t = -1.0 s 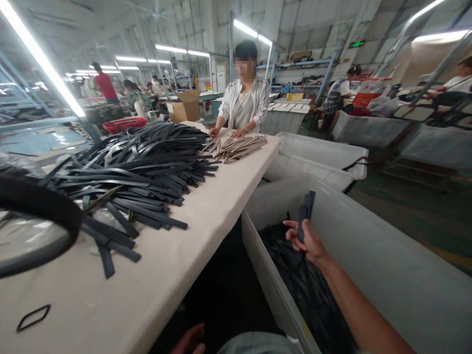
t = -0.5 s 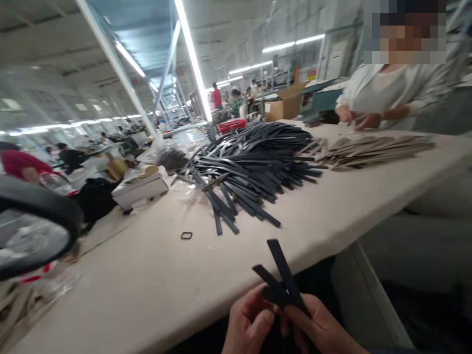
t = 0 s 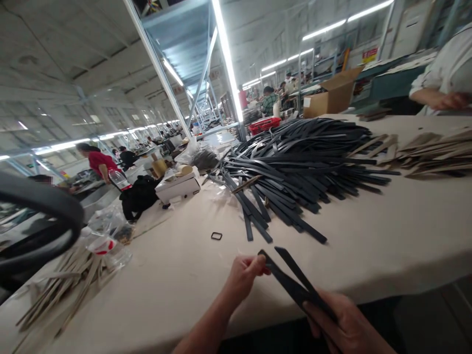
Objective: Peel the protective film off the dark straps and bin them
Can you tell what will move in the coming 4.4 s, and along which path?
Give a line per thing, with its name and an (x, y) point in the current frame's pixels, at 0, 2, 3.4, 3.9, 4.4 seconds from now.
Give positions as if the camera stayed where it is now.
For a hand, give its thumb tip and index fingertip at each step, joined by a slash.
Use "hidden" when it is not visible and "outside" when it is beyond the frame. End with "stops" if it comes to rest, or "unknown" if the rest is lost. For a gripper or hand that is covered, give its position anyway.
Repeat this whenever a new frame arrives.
bunch of dark straps: (301, 290) hidden (206, 303) outside outside
clear plastic film sleeve: hidden (137, 297) (169, 287) (168, 292) (174, 294)
left hand: (261, 251)/(269, 265) (159, 334)/(166, 336) (205, 346)/(214, 353) (196, 323)/(203, 325) (218, 334)/(225, 333)

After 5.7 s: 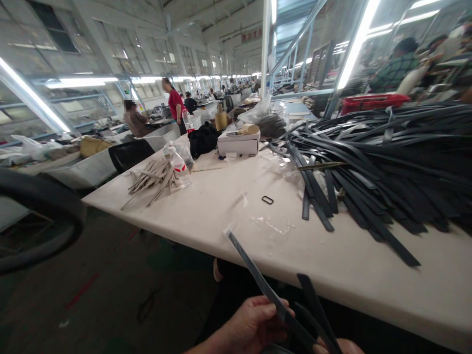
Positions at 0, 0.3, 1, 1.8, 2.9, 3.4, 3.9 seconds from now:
bunch of dark straps: (302, 320) (266, 302) (243, 299) (266, 300) (266, 324) (301, 303) (341, 278)
clear plastic film sleeve: (235, 220) (219, 233) (203, 277) (213, 277) (239, 283) hidden hidden
left hand: (277, 303)/(284, 303) (235, 286)/(241, 286) (232, 296)/(234, 298) (225, 280)/(226, 278) (248, 294)/(255, 295) unknown

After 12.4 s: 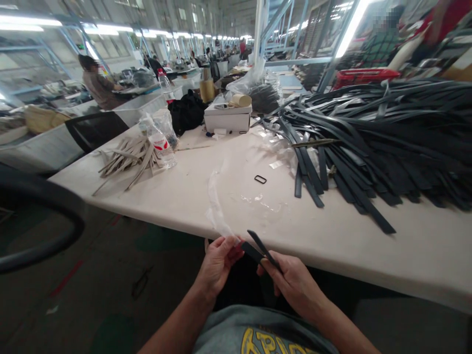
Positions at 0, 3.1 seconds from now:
bunch of dark straps: (261, 256) (287, 266)
clear plastic film sleeve: (216, 206) (238, 205)
left hand: (234, 237)/(236, 240) (282, 265)/(288, 276)
right hand: (262, 257)/(262, 273) (284, 276)/(280, 294)

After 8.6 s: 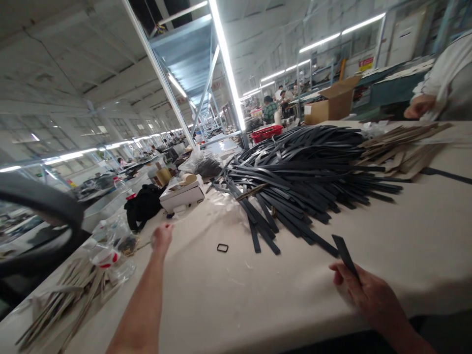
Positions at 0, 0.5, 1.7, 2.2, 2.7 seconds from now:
bunch of dark straps: (348, 264) (346, 261) outside outside outside
clear plastic film sleeve: (199, 216) hidden (265, 306) (274, 297) (298, 295)
right hand: (337, 266)/(333, 272) (326, 267)/(324, 277) outside outside outside

